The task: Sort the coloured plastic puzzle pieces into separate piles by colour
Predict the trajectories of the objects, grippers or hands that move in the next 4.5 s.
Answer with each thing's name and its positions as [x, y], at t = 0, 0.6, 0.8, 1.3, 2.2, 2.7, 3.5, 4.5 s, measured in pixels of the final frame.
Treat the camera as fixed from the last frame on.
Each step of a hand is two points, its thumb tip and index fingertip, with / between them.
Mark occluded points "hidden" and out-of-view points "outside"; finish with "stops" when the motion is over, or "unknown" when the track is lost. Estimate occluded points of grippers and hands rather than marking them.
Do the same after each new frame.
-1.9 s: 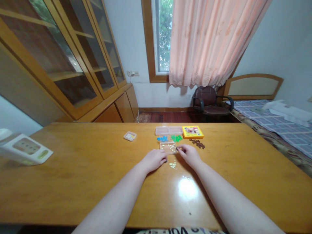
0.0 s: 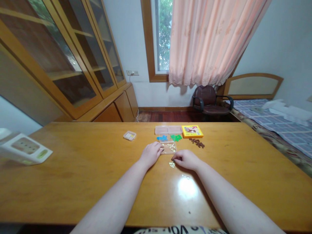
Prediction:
left hand: [162, 150]/[163, 149] [168, 164]/[168, 163] [167, 163]/[167, 162] [166, 163]/[166, 161] [165, 154]/[165, 153] [169, 170]/[169, 166] [168, 165]/[168, 165] [169, 164]/[169, 165]
right hand: [175, 160]/[172, 161] [175, 161]/[172, 164] [174, 161]/[171, 163] [174, 162]/[171, 164] [176, 152]/[174, 152] [177, 164]/[172, 163] [176, 163]/[172, 164] [176, 156]/[173, 156]

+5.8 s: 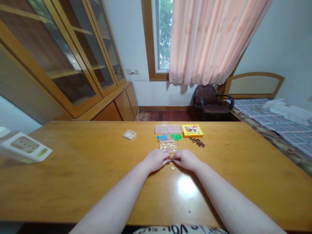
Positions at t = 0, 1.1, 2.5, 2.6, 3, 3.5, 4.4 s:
left hand: [170, 161]/[170, 160] [167, 159]/[166, 159] [171, 161]/[170, 162] [171, 161]/[170, 162] [170, 160]/[169, 161] [170, 160]/[169, 159] [166, 154]/[166, 155]

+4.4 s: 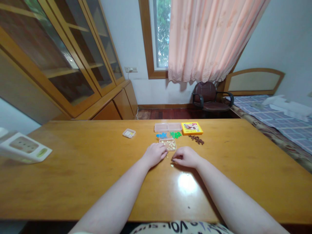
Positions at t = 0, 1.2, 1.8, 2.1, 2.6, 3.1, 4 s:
left hand: [166, 152]/[165, 153] [164, 149]/[164, 149] [166, 156]/[164, 157] [164, 153]/[164, 153] [165, 157]/[164, 157] [163, 150]/[163, 151] [171, 166]/[171, 166]

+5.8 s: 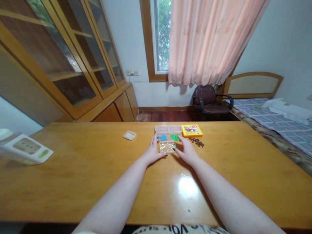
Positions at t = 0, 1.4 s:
left hand: [166, 155]/[155, 133] [171, 163]/[170, 147]
right hand: [176, 149]/[177, 136] [174, 157]/[169, 150]

